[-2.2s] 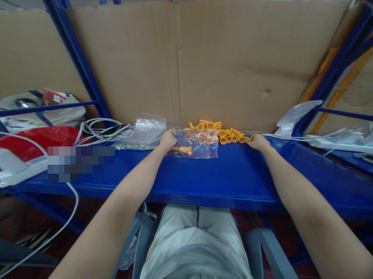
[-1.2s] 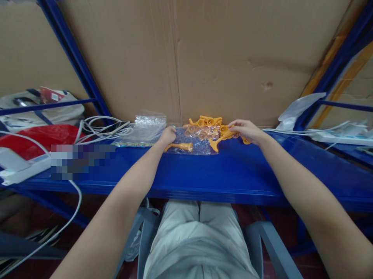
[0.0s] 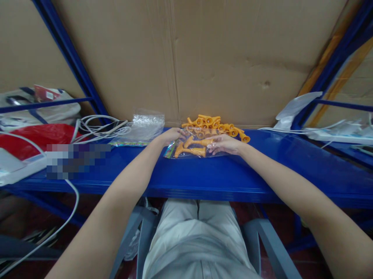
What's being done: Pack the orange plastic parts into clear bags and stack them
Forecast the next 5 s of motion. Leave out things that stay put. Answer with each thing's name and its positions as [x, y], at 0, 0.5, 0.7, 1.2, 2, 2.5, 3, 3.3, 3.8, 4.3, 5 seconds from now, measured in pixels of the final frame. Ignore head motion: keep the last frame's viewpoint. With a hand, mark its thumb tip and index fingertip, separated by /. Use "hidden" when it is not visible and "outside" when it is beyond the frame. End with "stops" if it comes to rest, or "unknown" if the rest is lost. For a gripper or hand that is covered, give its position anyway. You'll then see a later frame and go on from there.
clear plastic bag: [194, 145] [192, 147] [191, 147] [191, 146] [187, 147] [187, 147] [188, 147] [188, 147] [188, 147] [189, 146] [193, 145]
orange plastic part: [191, 151] [191, 151] [191, 151] [191, 151] [176, 151] [176, 150] [179, 150] stops
orange plastic part: [198, 142] [193, 146] [189, 142] [186, 142] [184, 141] [185, 141] [187, 141] stops
left hand: [184, 139]/[187, 136] [173, 137]/[178, 134] [173, 139]/[178, 137] [179, 136]/[182, 134] [181, 129]/[186, 134] [184, 131]/[188, 134] [186, 136]/[187, 135] [186, 138]/[184, 139] [184, 135]/[185, 139] [185, 136]/[186, 138] [184, 136]/[184, 140]
right hand: [207, 148]/[202, 143] [202, 151]/[198, 148] [196, 151]/[191, 142] [190, 147]/[188, 140] [190, 151]/[188, 148] [191, 145]/[190, 144] [193, 146]/[189, 141] [190, 147]/[190, 146] [191, 149]/[188, 147] [192, 151]/[187, 148] [239, 128]/[240, 128]

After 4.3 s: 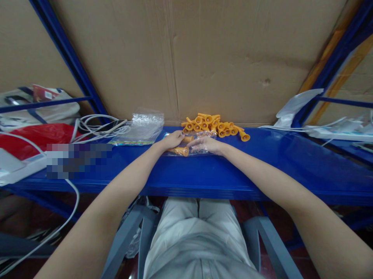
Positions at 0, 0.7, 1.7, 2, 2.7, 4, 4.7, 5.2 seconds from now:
orange plastic part: [242, 134] [242, 134] [234, 111] [222, 143] [218, 142] [205, 138] [204, 139] [203, 140]
right hand: [191, 150]/[187, 147] [239, 126]/[240, 126] [230, 115]/[228, 109] [214, 135]/[210, 129] [222, 144]/[221, 144] [211, 140]/[211, 140] [211, 140]/[210, 139] [208, 142]/[210, 144]

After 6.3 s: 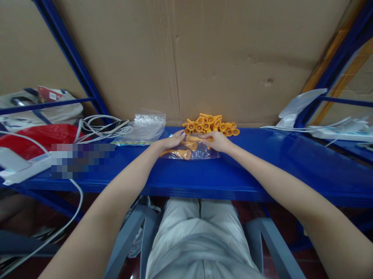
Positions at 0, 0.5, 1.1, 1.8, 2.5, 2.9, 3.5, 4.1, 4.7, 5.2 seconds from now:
orange plastic part: [188, 144] [185, 142] [185, 142] [185, 142] [185, 142] [182, 142] [180, 144] hidden hidden hidden
orange plastic part: [198, 139] [196, 138] [194, 136] [189, 136] [187, 136] [186, 140] [186, 142] [186, 144] [190, 144] [189, 143]
left hand: [184, 133]/[186, 129] [184, 132]/[183, 129] [181, 131]/[181, 128] [173, 138]/[173, 139] [175, 135]/[175, 139] [179, 137]/[177, 141] [181, 145]/[177, 147] [180, 146]/[178, 150] stops

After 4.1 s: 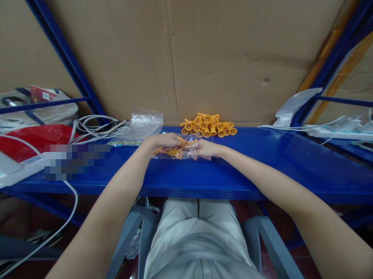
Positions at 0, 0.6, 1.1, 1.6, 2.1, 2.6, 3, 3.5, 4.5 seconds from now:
orange plastic part: hidden hidden [227, 130] [227, 130] [222, 128] [221, 128] [225, 118] [212, 134] [199, 144]
right hand: [188, 154]/[180, 151] [193, 147]/[195, 151] [194, 145]/[196, 150] [223, 121]/[219, 122] [218, 132]/[221, 123] [220, 128]/[222, 125] [224, 120]/[224, 113] [207, 133]/[202, 123] [206, 144]/[203, 145]

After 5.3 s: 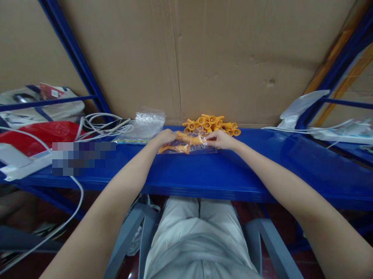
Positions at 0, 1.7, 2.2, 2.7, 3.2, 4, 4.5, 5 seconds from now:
orange plastic part: [198, 141] [199, 145] [192, 144] [189, 147] [188, 146] [196, 145] stops
orange plastic part: hidden hidden hidden [226, 132] [226, 132] [223, 130] [227, 125] [240, 116]
left hand: [179, 136]/[174, 143] [194, 138]/[193, 140] [189, 131]/[188, 134] unknown
right hand: [204, 143]/[201, 143] [205, 144]/[197, 142] [201, 148]/[201, 145] [196, 148]/[201, 153] [196, 151]/[192, 151] [222, 137]/[220, 134] [230, 126]/[229, 122] [240, 115]/[240, 108]

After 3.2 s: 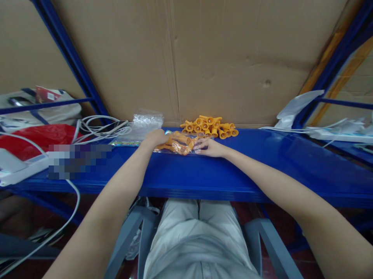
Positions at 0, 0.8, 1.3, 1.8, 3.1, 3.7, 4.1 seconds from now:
clear plastic bag: [182, 144] [188, 144] [188, 144] [188, 144] [188, 145] [189, 147] [191, 146]
orange plastic part: [186, 147] [193, 147] [193, 147] [193, 147] [193, 147] [193, 147] [195, 151]
orange plastic part: [223, 133] [221, 131] [224, 126] [238, 116] [210, 145] [200, 144] [199, 143]
left hand: [170, 134]/[163, 136] [175, 135]/[167, 140] [176, 134]/[167, 140] [177, 134]/[169, 141] [176, 135]/[168, 142] [179, 136]/[171, 141] [183, 135]/[174, 144]
right hand: [195, 152]/[190, 152] [220, 138]/[218, 134] [227, 127]/[227, 123] [237, 116]/[237, 108] [215, 150]/[215, 150] [203, 147]/[200, 148] [200, 144]/[196, 144]

